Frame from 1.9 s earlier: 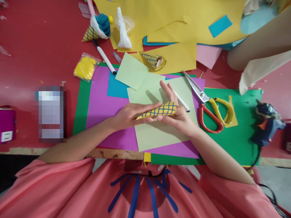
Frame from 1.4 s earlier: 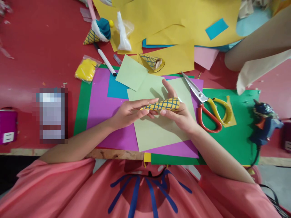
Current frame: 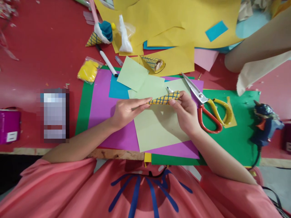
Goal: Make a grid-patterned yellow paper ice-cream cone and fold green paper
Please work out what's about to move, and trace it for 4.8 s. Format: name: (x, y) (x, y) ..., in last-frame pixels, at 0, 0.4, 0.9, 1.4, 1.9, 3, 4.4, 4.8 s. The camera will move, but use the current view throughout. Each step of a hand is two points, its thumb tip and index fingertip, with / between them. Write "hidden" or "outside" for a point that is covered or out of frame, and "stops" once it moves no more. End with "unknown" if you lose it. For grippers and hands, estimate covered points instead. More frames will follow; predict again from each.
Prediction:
left hand: (148, 107)/(151, 99) (146, 106)/(150, 99) (146, 104)/(148, 102) (149, 108)/(152, 101) (147, 106)/(151, 100) (148, 106)/(151, 103) (145, 101)/(146, 100) (146, 103)/(147, 99)
right hand: (171, 99)/(172, 101) (165, 108)/(167, 99) (165, 105)/(169, 99) (162, 108)/(165, 103) (165, 104)/(169, 101) (168, 100)/(170, 96) (170, 99)/(169, 95) (168, 101)/(167, 95)

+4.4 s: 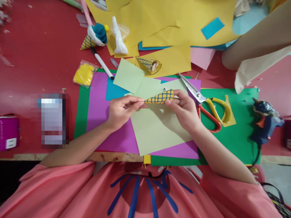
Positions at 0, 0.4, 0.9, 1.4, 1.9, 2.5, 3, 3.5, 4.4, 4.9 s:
yellow grid-patterned paper cone: (161, 97) (161, 98) (161, 99) (160, 99) (157, 96) (162, 111) (164, 111) (162, 98) (148, 116) (147, 117)
left hand: (142, 103)/(143, 101) (143, 105)/(144, 101) (142, 108)/(145, 104) (141, 106)/(143, 105) (141, 105)/(143, 98) (145, 111)/(152, 106) (145, 110)/(147, 108) (141, 100)/(140, 101) (150, 123)/(153, 115) (152, 123)/(150, 117)
right hand: (166, 100)/(166, 96) (165, 102)/(164, 96) (167, 99)/(166, 94) (168, 98)/(166, 94) (168, 101)/(169, 98) (157, 120)/(147, 120) (163, 116)/(170, 138) (163, 104)/(163, 109) (154, 122)/(147, 121) (154, 122)/(149, 121)

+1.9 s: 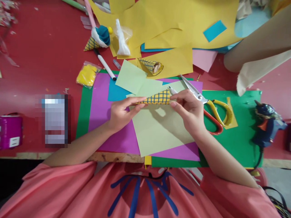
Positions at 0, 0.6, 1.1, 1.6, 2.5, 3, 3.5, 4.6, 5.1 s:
yellow grid-patterned paper cone: (158, 97) (164, 112) (165, 112) (163, 99) (149, 117) (148, 118) (147, 104) (156, 99) (156, 100)
red and yellow handled scissors: (204, 103) (204, 103) (204, 103) (204, 103) (204, 103) (204, 103) (204, 103) (212, 102) (205, 109)
left hand: (143, 106)/(144, 99) (146, 112)/(154, 107) (147, 112)/(149, 109) (143, 101)/(141, 102) (151, 125)/(154, 116) (153, 124)/(151, 118) (157, 113)/(151, 108) (160, 112)/(156, 108) (163, 114)/(160, 107)
right hand: (170, 103)/(170, 100) (159, 121)/(148, 121) (164, 118)/(171, 140) (165, 106)/(164, 111) (156, 123)/(149, 122) (156, 123)/(150, 122) (177, 108)/(177, 108) (211, 111)/(210, 97) unknown

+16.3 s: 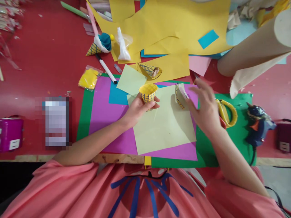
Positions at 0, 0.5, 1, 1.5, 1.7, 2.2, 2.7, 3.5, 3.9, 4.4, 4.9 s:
yellow grid-patterned paper cone: (148, 93) (153, 99) (143, 83) stops
beige tissue paper roll: (255, 44) (255, 44) (253, 39) (178, 82) (185, 77) (189, 80) (192, 81) (257, 52) (252, 61) stops
beige tissue sheet: hidden hidden hidden hidden hidden hidden (159, 117) (161, 118) (160, 112) (158, 106) (167, 107)
left hand: (155, 101)/(153, 96) (148, 102)/(155, 94) (146, 95)/(142, 78) (157, 105)/(155, 97) (155, 103)/(156, 100) (156, 103)/(150, 113) (155, 105)/(147, 116) (162, 117)/(156, 115) (158, 113)/(155, 113) (155, 104)/(152, 105) (142, 95)/(143, 101)

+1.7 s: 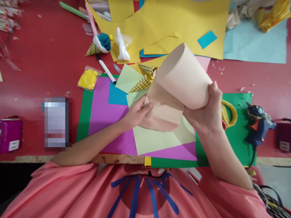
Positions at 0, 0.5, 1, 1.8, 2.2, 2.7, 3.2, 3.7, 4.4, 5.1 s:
beige tissue paper roll: (185, 77) (188, 80) (191, 81) (257, 51) (252, 61) stops
beige tissue sheet: hidden hidden (159, 118) (161, 118) (160, 113) (157, 106) (167, 107) (167, 109) (161, 105) (154, 110)
left hand: (154, 103)/(156, 100) (156, 103)/(150, 113) (155, 105)/(146, 116) (161, 117)/(156, 115) (158, 113)/(155, 113) (155, 104)/(152, 105) (141, 95)/(143, 101) (155, 106)/(153, 98) (150, 102)/(150, 101) (139, 95)/(145, 102)
right hand: (209, 86)/(190, 72) (212, 91)/(201, 71) (218, 97)/(202, 79) (259, 72)/(281, 58) (263, 62)/outside (176, 100)/(171, 97) (173, 105)/(173, 104) (174, 106)/(174, 107) (172, 100)/(170, 95) (181, 101)/(178, 107)

